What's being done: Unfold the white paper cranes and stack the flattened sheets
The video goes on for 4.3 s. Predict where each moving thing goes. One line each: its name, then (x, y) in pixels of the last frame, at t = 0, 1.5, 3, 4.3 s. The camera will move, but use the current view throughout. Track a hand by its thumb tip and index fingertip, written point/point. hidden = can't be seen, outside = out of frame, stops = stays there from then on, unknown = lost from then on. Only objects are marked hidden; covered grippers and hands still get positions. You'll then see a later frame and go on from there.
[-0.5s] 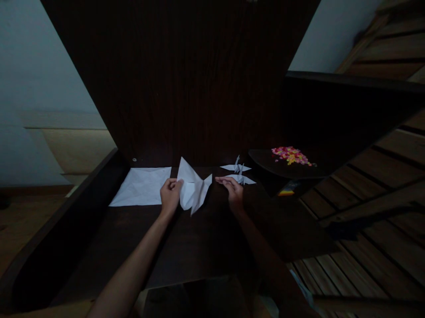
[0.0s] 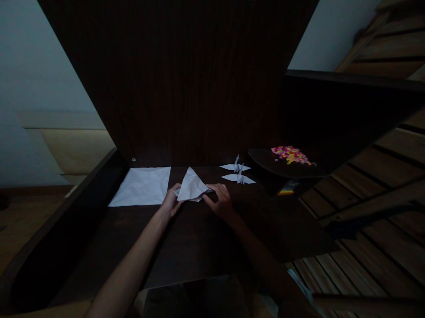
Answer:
white paper crane: (193, 186) (196, 182) (195, 186) (140, 187)
left hand: (183, 183)/(183, 184) (197, 188)/(190, 183) (172, 186)/(170, 196) (167, 202)/(165, 188)
right hand: (205, 195)/(204, 187) (209, 190)/(206, 191) (220, 181)/(214, 181) (200, 198)/(196, 202)

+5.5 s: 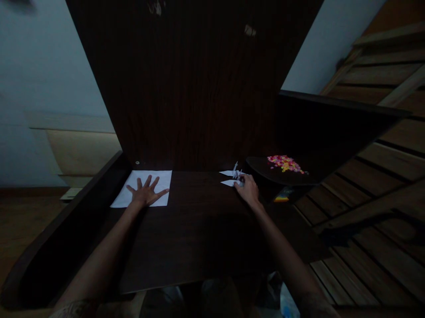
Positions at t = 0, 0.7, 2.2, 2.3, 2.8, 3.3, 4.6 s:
white paper crane: (234, 182) (225, 193) (201, 194) (202, 194) (200, 196) (191, 192) (203, 199)
left hand: (166, 190)/(158, 177) (171, 187)/(165, 176) (185, 186)/(174, 178) (188, 188)/(180, 180) (196, 195)/(196, 198) (187, 190)/(188, 187) (204, 203)/(197, 198)
right hand: (236, 183)/(238, 177) (232, 192)/(228, 191) (209, 195)/(211, 192) (210, 195)/(212, 191) (208, 198)/(210, 191) (207, 198)/(209, 195) (206, 199)/(208, 197)

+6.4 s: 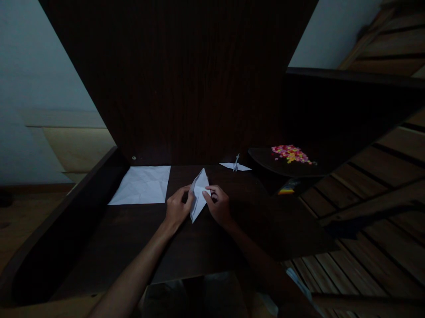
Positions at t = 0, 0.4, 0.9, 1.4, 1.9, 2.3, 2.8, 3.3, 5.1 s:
white paper crane: (200, 193) (201, 193) (197, 187) (182, 185) (195, 186) (194, 186) (196, 189) (196, 183) hidden
left hand: (191, 193)/(193, 190) (192, 194)/(193, 189) (179, 184)/(179, 184) (173, 184)/(172, 188) (185, 185)/(180, 184) (193, 193)/(187, 187) (189, 191)/(189, 187) (191, 193)/(191, 189) unknown
right hand: (205, 193)/(205, 190) (206, 195)/(207, 187) (215, 183)/(213, 185) (197, 202)/(195, 190) (202, 190)/(200, 191) (202, 190)/(198, 186) (206, 188)/(204, 183) (204, 188)/(203, 187) (206, 193)/(205, 192)

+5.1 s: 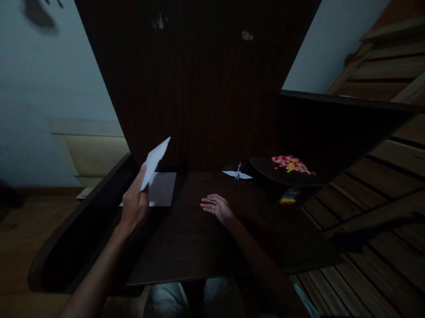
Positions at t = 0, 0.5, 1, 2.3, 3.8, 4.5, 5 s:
white paper crane: (238, 174) (238, 174) (238, 174) (229, 177) (196, 186) (198, 187) (194, 182)
right hand: (210, 198)/(210, 197) (208, 199)/(207, 200) (217, 190)/(217, 191) (236, 176)/(234, 176) (207, 194)/(207, 194) (203, 195)/(204, 195) (208, 193)/(209, 197)

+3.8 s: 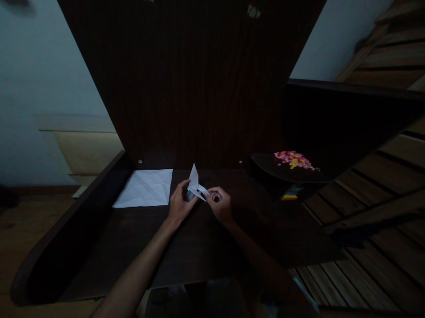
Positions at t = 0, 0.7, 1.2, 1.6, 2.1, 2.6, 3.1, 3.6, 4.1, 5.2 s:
white paper crane: (196, 186) (198, 187) (193, 182) (195, 187) (198, 186) (206, 191) (205, 195) (207, 193) (206, 194) (200, 186)
left hand: (197, 194)/(189, 181) (197, 195)/(193, 179) (191, 188)/(187, 178) (186, 184)/(190, 182) (196, 191)/(193, 179) (202, 197)/(200, 184) (199, 191)/(199, 192) (194, 186)/(195, 191) (202, 196)/(201, 195) (193, 189)/(188, 189)
right hand: (207, 194)/(207, 194) (203, 195)/(204, 195) (208, 193)/(209, 197) (214, 189)/(218, 195) (214, 194)/(218, 179) (211, 191)/(211, 198) (212, 191)/(211, 195) (214, 191)/(213, 191) (211, 194)/(212, 191) (210, 199)/(212, 194)

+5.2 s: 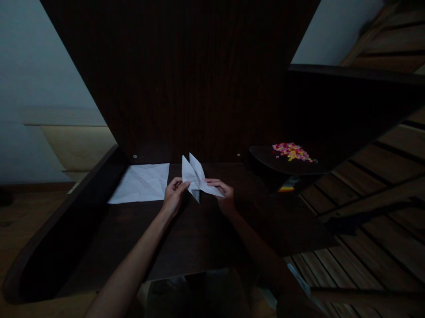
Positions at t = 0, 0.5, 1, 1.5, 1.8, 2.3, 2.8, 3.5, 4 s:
white paper crane: (197, 179) (193, 181) (196, 189) (198, 190) (200, 190) (198, 184) (197, 182) (203, 188) (206, 190)
left hand: (190, 183)/(185, 184) (189, 186)/(185, 185) (192, 189)/(187, 192) (192, 189)/(190, 195) (191, 189)/(189, 195) (187, 186)/(186, 187) (191, 189)/(187, 173) (194, 198)/(195, 195) (189, 195)/(189, 197)
right hand: (207, 193)/(209, 188) (215, 184)/(207, 186) (203, 196)/(205, 191) (205, 191)/(206, 186) (207, 192)/(205, 183) (216, 186)/(212, 179) (214, 185)/(209, 179) (212, 187)/(211, 189) (223, 181)/(222, 183)

